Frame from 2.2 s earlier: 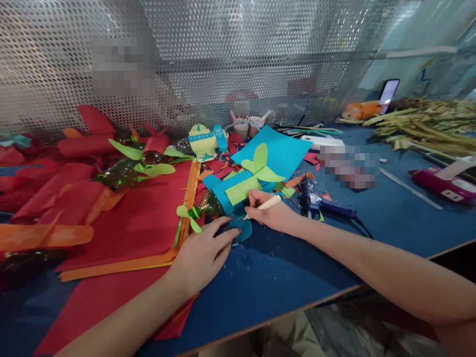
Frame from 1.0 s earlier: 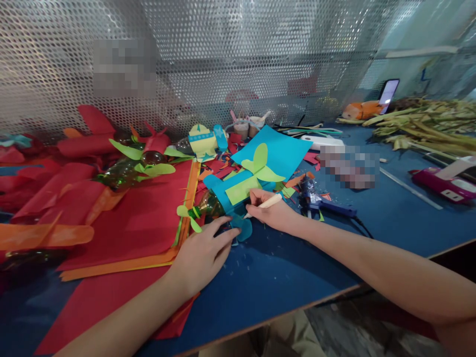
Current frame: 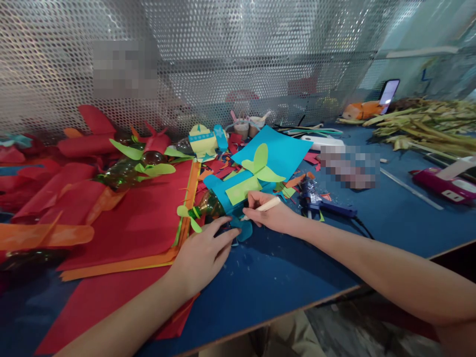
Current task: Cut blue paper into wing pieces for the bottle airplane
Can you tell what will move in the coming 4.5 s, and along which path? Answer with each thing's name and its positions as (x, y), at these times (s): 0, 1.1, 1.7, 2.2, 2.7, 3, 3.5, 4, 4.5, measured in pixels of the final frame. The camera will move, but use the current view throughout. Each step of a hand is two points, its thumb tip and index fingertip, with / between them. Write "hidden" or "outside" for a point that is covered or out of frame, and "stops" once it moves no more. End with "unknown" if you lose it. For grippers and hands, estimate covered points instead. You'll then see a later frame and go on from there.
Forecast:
right hand: (242, 211)/(254, 212) (241, 213)/(253, 214) (243, 213)/(254, 212) (243, 211)/(254, 212) (243, 211)/(255, 212) (244, 211)/(255, 212) (245, 201)/(258, 214) (246, 211)/(257, 211) (245, 212)/(257, 212)

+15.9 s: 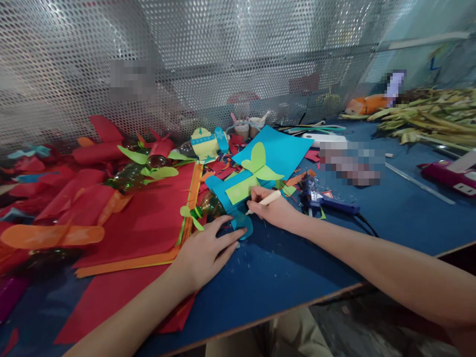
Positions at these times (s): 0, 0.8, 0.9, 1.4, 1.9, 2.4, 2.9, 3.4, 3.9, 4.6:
right hand: (248, 204)/(258, 207) (250, 204)/(259, 206) (249, 204)/(258, 206) (249, 206)/(258, 208) (247, 205)/(257, 207) (243, 216)/(252, 213) stops

